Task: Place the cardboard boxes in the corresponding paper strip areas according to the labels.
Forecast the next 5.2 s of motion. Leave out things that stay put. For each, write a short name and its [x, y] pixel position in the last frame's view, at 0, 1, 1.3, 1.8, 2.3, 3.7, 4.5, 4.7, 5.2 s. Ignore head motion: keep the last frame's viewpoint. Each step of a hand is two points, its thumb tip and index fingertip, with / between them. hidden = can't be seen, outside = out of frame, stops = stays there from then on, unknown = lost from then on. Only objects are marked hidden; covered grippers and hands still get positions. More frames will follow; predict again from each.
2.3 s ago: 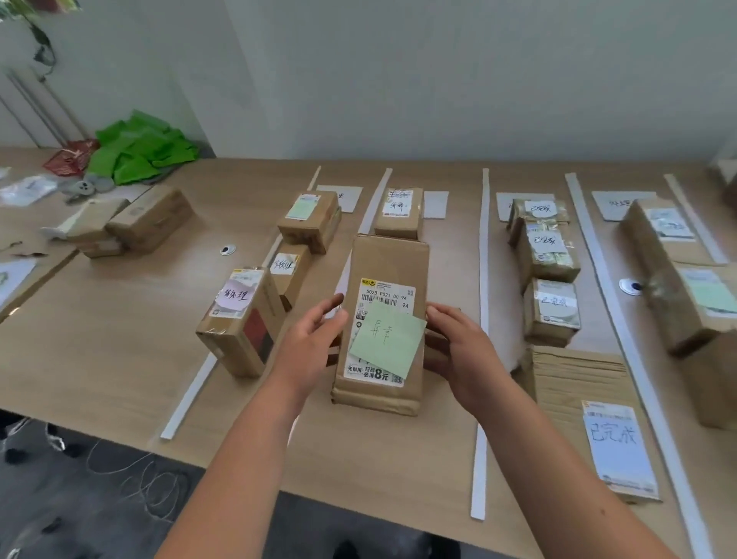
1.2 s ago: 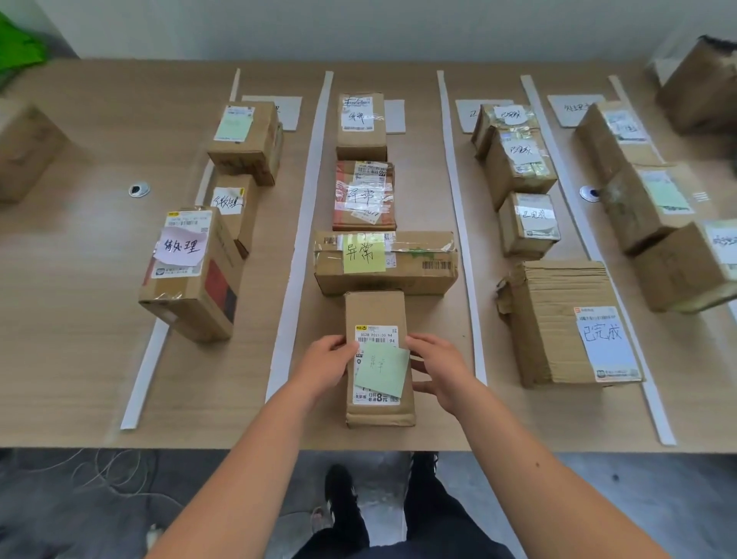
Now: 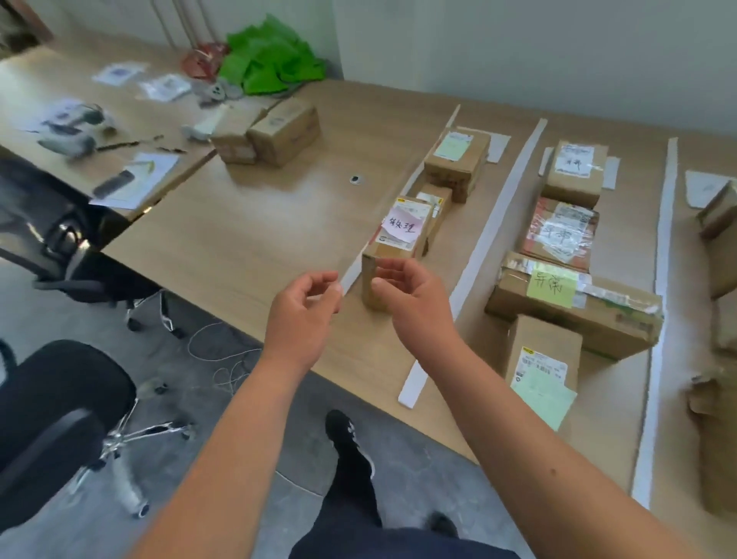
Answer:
long printed cardboard box with yellow sticky note: [284, 130] [284, 130] [284, 130] [284, 130] [289, 131] [303, 141] [272, 107] [262, 115] [231, 90]
left hand: [335, 282]/[338, 273] [190, 143]/[195, 135] [215, 140]/[218, 133] [243, 122]/[245, 118] [265, 112]/[266, 109] [254, 121]/[266, 129] [206, 123]/[219, 118] [194, 112]/[200, 108] [143, 75]/[186, 81]
right hand: [375, 279]/[376, 263] [204, 146]/[219, 134] [225, 136]/[242, 129] [248, 126]/[264, 131] [267, 122]/[289, 128] [272, 145]/[291, 150] [239, 137]/[270, 114] [245, 140]/[247, 114] [231, 125]/[237, 96]

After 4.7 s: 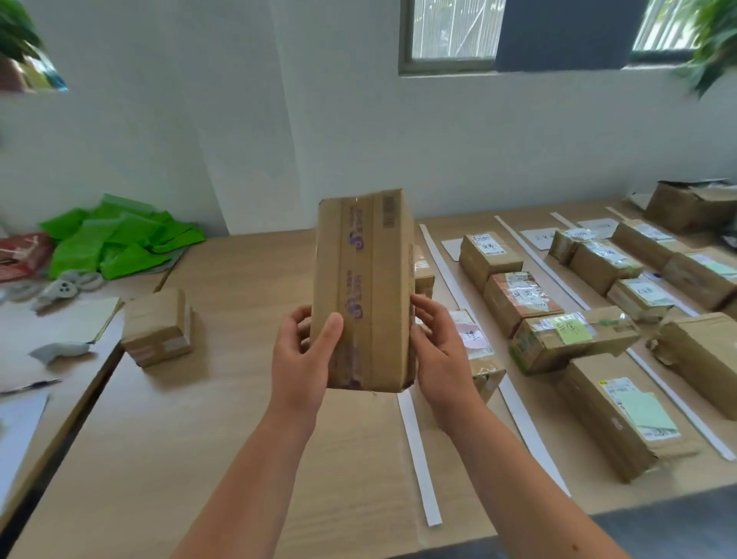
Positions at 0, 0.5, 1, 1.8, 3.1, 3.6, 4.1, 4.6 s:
long printed cardboard box with yellow sticky note: [364, 290] [340, 278] [332, 294] [381, 352] [490, 473] [476, 441] [472, 428] [472, 428]
left hand: [332, 313]/[322, 307] [319, 294]/[313, 285] [272, 292]/[290, 287] [334, 341]/[350, 346] [462, 451]/[472, 472] [447, 419]/[458, 439] [435, 405]/[439, 417] [434, 394]/[432, 392]
right hand: [411, 318]/[405, 293] [393, 310]/[396, 280] [361, 307]/[351, 296] [402, 361]/[407, 340] [513, 464]/[506, 461] [495, 431]/[487, 429] [495, 412]/[495, 411] [498, 388]/[495, 387]

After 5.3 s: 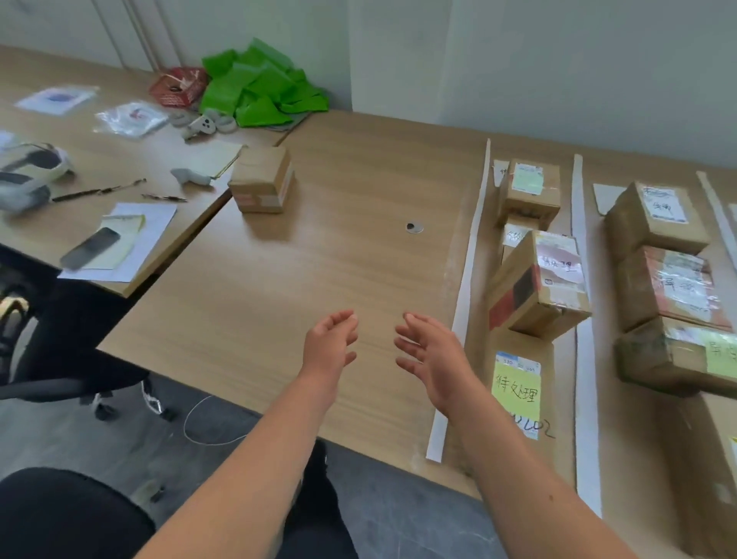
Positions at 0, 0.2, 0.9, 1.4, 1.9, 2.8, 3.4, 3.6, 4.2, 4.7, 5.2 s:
short cardboard box with white handwritten label: [261, 179] [261, 179] [261, 179] [262, 175] [273, 171] [419, 5] outside hidden hidden outside outside
left hand: [353, 315]/[353, 312] [310, 282]/[309, 274] [244, 194]/[239, 188] [243, 165]/[229, 158] [254, 166]/[246, 161] [391, 26]/outside outside unknown
right hand: [405, 319]/[402, 316] [357, 274]/[355, 277] [265, 180]/[267, 186] [261, 164]/[288, 175] [263, 164]/[280, 171] [433, 21]/[446, 12] outside unknown

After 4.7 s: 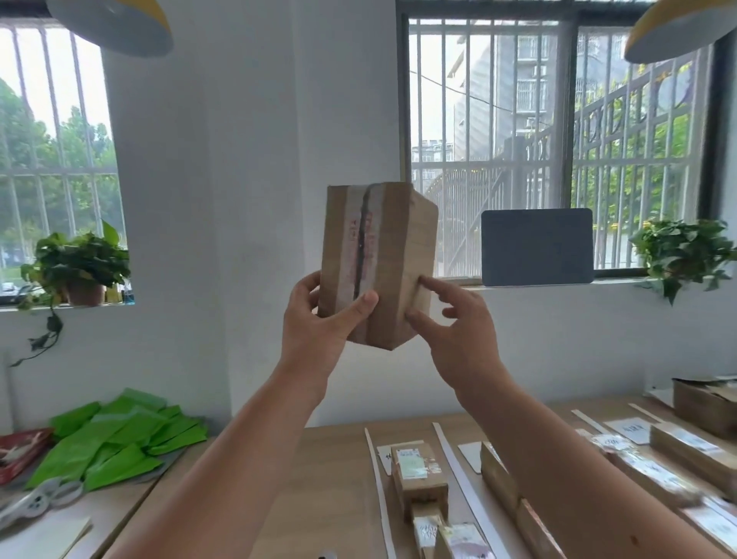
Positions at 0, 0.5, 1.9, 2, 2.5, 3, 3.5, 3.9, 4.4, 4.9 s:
short cardboard box with white handwritten label: [378, 263] [372, 267] [380, 332] [398, 350] [585, 499] outside outside outside outside outside
left hand: [380, 288]/[337, 272] [334, 300]/[320, 286] [342, 358]/[341, 340] [360, 376]/[360, 359] [538, 510]/[530, 482] outside outside outside outside outside
right hand: [407, 305]/[422, 271] [404, 326]/[411, 290] [411, 367]/[413, 350] [430, 385]/[429, 370] outside/[627, 546] outside outside outside outside outside

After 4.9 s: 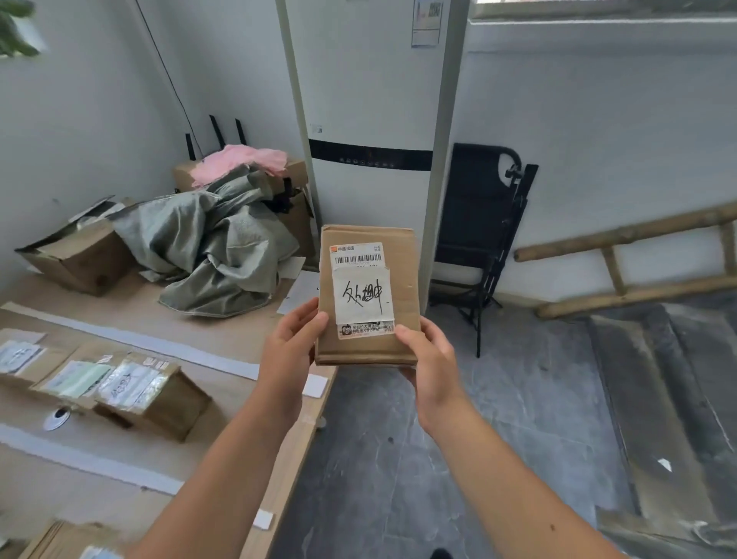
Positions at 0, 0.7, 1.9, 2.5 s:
short cardboard box with white handwritten label: [368, 295] [259, 275] [228, 411] [235, 422]
left hand: [324, 318]/[324, 302] [233, 310]/[227, 300] [219, 449]/[213, 445] [226, 460]/[214, 460]
right hand: [397, 329]/[398, 315] [293, 280]/[288, 276] [243, 392]/[255, 397] [250, 403]/[258, 408]

